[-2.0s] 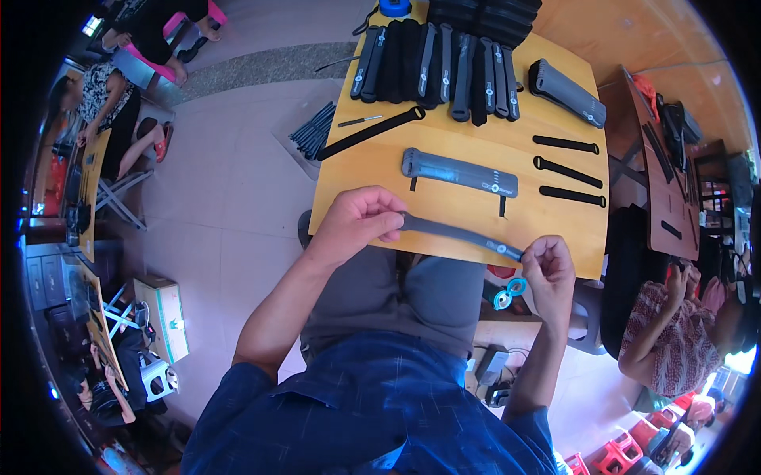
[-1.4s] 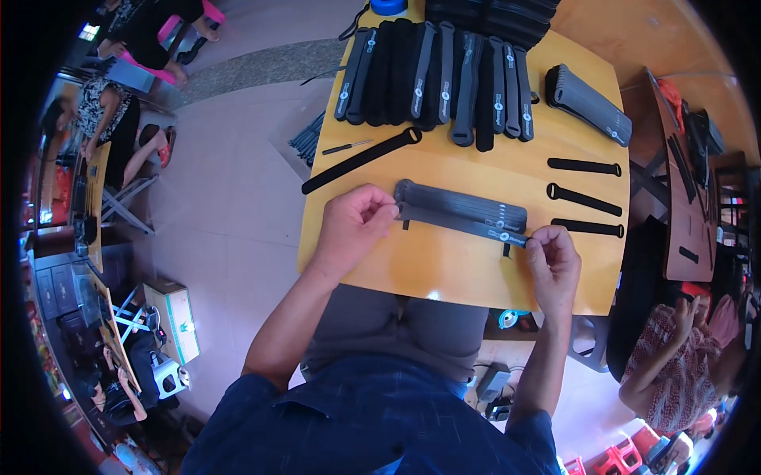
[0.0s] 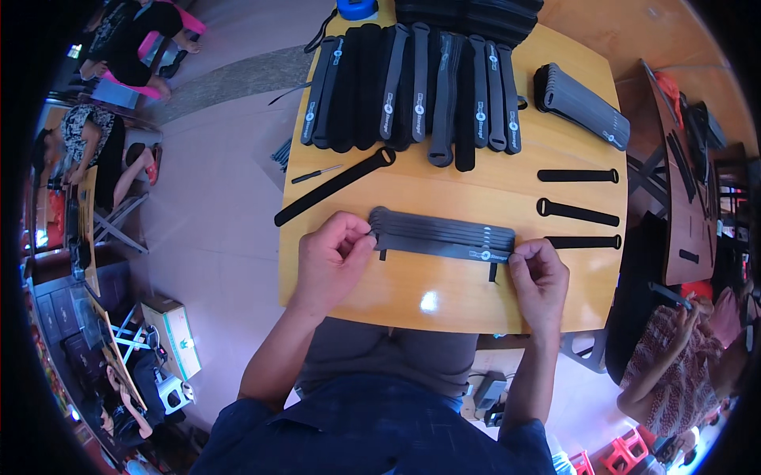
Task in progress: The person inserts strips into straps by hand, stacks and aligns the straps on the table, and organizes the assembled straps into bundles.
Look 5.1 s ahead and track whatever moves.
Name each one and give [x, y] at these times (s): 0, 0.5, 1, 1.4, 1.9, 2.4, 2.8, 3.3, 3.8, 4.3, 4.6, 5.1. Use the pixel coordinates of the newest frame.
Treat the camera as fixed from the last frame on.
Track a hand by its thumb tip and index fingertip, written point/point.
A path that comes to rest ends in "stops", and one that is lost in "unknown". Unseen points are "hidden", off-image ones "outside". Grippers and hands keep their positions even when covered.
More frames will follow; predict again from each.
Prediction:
left hand: [369, 239]/[364, 233] [371, 239]/[366, 231] [373, 239]/[368, 233] [372, 238]/[369, 232] [370, 237]/[367, 231] [371, 235]/[367, 230] [372, 233]/[367, 225] [410, 281]/[412, 232] [416, 279]/[409, 223] [459, 292]/[458, 232] [426, 281]/[411, 219] [394, 274]/[380, 217]
right hand: [513, 255]/[518, 256] [513, 254]/[517, 255] [513, 253]/[517, 256] [513, 254]/[517, 256] [510, 253]/[516, 256] [511, 251]/[517, 255] [508, 247]/[515, 247] [442, 270]/[448, 235] [451, 278]/[471, 232] [474, 276]/[499, 234] unknown

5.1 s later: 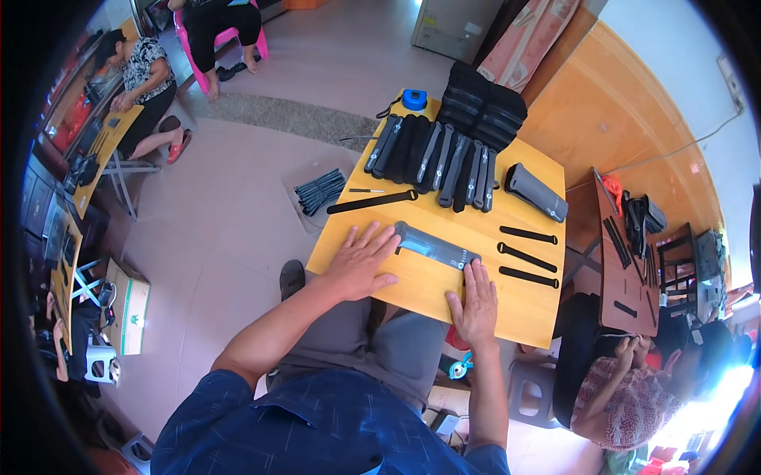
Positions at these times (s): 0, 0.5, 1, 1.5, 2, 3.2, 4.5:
gray and black hook-and-loop strap: [373, 202] [373, 201] [372, 201] [410, 266] [403, 291] [432, 274] [433, 266]
left hand: [394, 278]/[395, 236] [348, 216]/[341, 193] [339, 207]/[341, 201] [376, 282]/[382, 272] [407, 339]/[408, 305] [389, 258]/[383, 264] [388, 247]/[380, 252]
right hand: [450, 294]/[471, 265] [451, 293]/[471, 265] [466, 292]/[481, 269] [399, 293]/[419, 261] [435, 294]/[434, 279] [480, 288]/[477, 284] [477, 286]/[477, 284]

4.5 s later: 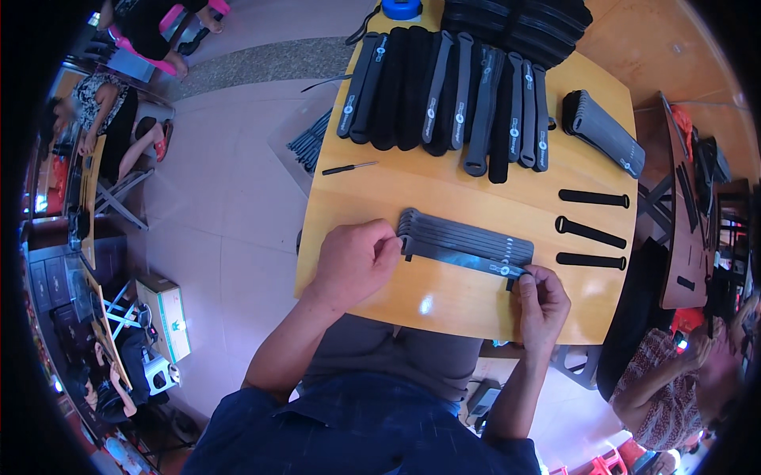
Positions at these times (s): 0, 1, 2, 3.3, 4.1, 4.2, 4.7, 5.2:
left hand: [396, 242]/[386, 250] [397, 242]/[386, 249] [396, 239]/[385, 248] [402, 245]/[392, 224] [446, 308]/[448, 245] [456, 309]/[465, 246] [463, 306]/[476, 240] [412, 290]/[407, 221]
right hand: [525, 275]/[524, 270] [525, 274]/[525, 270] [523, 269]/[523, 270] [523, 273]/[535, 259] [465, 298]/[503, 254] [463, 298]/[501, 254] [464, 300]/[507, 256] [463, 293]/[505, 250]

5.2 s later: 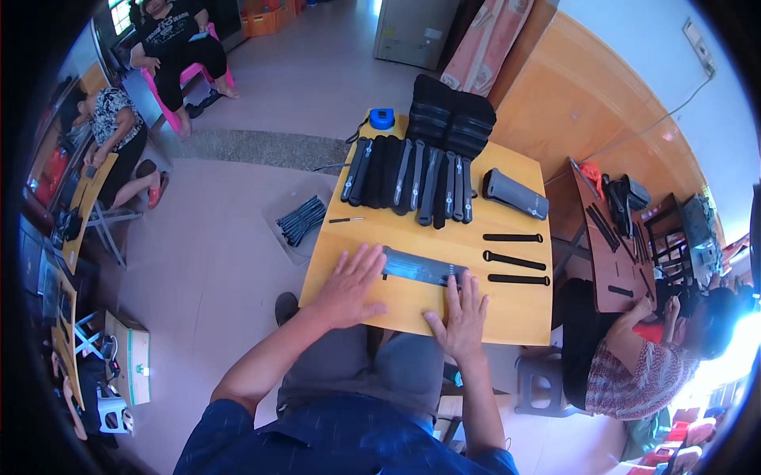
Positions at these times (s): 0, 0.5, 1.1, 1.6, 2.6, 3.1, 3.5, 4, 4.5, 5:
gray and black hook-and-loop strap: [518, 279] [518, 279] [519, 278] [504, 320] [452, 329] [428, 303] [422, 286] stops
left hand: [386, 311]/[382, 258] [391, 316]/[389, 267] [384, 312]/[385, 269] [384, 347]/[389, 316] [404, 346]/[402, 352] [380, 297]/[379, 304] [371, 276]/[367, 281] stops
right hand: [424, 313]/[451, 278] [417, 313]/[443, 278] [475, 299]/[503, 277] [471, 338]/[491, 318] [480, 318]/[483, 315] [482, 308]/[475, 307] [472, 295]/[471, 303] stops

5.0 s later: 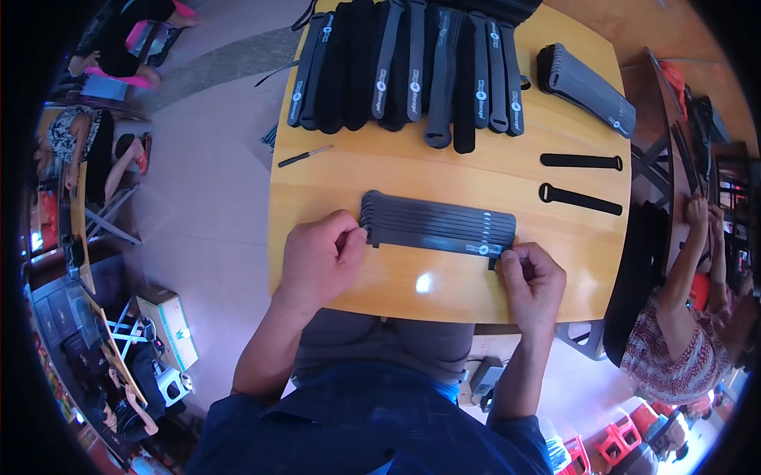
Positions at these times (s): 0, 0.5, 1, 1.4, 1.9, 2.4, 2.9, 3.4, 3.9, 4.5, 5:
gray and black hook-and-loop strap: [583, 201] [583, 201] [583, 201] [583, 201] [583, 201] [583, 201] [583, 201] [583, 201] [583, 201] [588, 203] [553, 291]
left hand: [360, 234]/[352, 240] [362, 233]/[353, 241] [364, 234]/[352, 242] [362, 232]/[350, 243] [362, 229]/[350, 240] [406, 278]/[416, 228] [426, 288]/[418, 221] [385, 270]/[364, 208] [420, 256]/[402, 184] [404, 304]/[385, 240] [398, 358]/[404, 326]

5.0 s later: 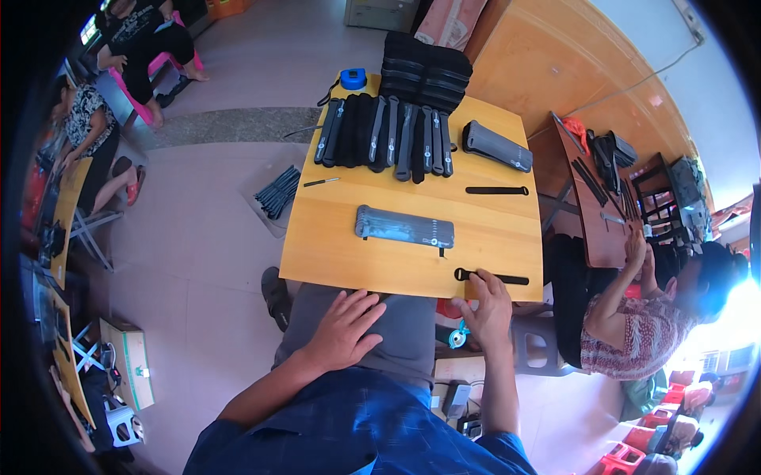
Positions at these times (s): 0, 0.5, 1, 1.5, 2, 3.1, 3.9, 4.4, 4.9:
gray and black hook-and-loop strap: [492, 278] [459, 306] [422, 293] [405, 286] [407, 256] [402, 248] stops
left hand: [379, 339]/[383, 306] [388, 338]/[391, 310] [391, 306]/[390, 289] [368, 270]/[367, 269] [354, 250]/[354, 251] [351, 243]/[347, 245] stops
right hand: [461, 299]/[476, 274] [453, 305]/[459, 304] [419, 293]/[422, 290] [423, 296]/[423, 296] [456, 266]/[457, 261] [456, 258]/[459, 258] stops

